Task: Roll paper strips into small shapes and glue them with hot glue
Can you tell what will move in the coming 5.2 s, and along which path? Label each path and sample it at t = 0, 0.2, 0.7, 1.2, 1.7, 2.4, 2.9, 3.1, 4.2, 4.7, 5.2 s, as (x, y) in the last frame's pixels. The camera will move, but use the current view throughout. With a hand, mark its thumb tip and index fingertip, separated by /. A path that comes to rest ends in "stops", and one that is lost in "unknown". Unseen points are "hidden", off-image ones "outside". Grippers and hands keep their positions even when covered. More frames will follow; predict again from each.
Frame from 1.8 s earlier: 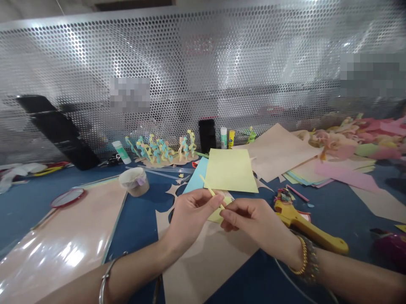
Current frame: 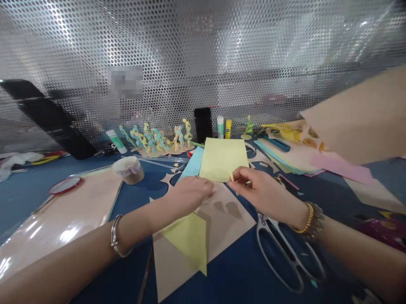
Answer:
thin yellow paper strip: (232, 177) (234, 170) (224, 187) (218, 190) (218, 191) (216, 185) (234, 176) (232, 187) (211, 176) (207, 176) (207, 176)
right hand: (231, 182)/(235, 187) (230, 179)/(231, 187) (224, 192)/(217, 195) (219, 200)/(212, 196) (221, 196)/(220, 214) (224, 183)/(223, 205) (235, 166)/(236, 174) (236, 165)/(236, 177) (226, 194)/(221, 193) stops

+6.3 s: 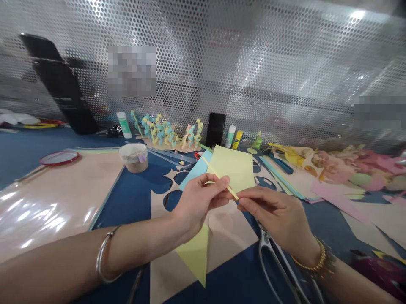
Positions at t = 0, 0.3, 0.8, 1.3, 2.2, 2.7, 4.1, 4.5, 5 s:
left hand: (231, 177)/(221, 186) (232, 178)/(222, 187) (233, 179)/(222, 187) (231, 177)/(221, 185) (235, 179)/(224, 187) (233, 178)/(224, 184) (245, 191)/(239, 187) (244, 192)/(239, 190) (246, 195)/(239, 193)
right hand: (242, 201)/(236, 199) (241, 202)/(237, 201) (243, 204)/(239, 204) (241, 203)/(238, 203) (242, 204)/(241, 207) (243, 205)/(240, 206) (245, 200)/(248, 200) stops

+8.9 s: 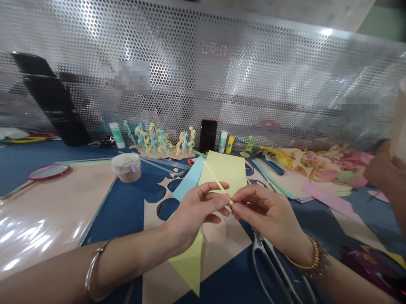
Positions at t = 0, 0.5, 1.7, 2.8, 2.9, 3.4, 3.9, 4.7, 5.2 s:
left hand: (231, 194)/(229, 189) (231, 193)/(228, 188) (232, 195)/(226, 191) (232, 192)/(227, 205) (232, 192)/(227, 205) (232, 191)/(228, 208) (233, 193)/(231, 210) stops

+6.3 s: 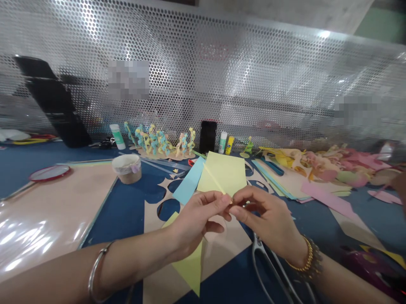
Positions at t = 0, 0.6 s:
right hand: (230, 206)/(233, 207) (237, 198)/(236, 202)

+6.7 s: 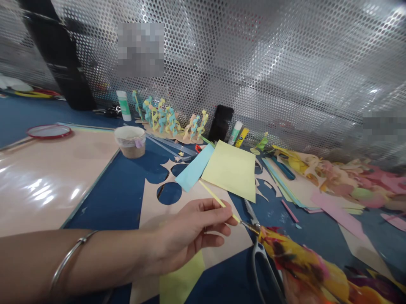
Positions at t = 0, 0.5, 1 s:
left hand: (234, 206)/(231, 217) (234, 203)/(231, 214) (235, 204)/(231, 201)

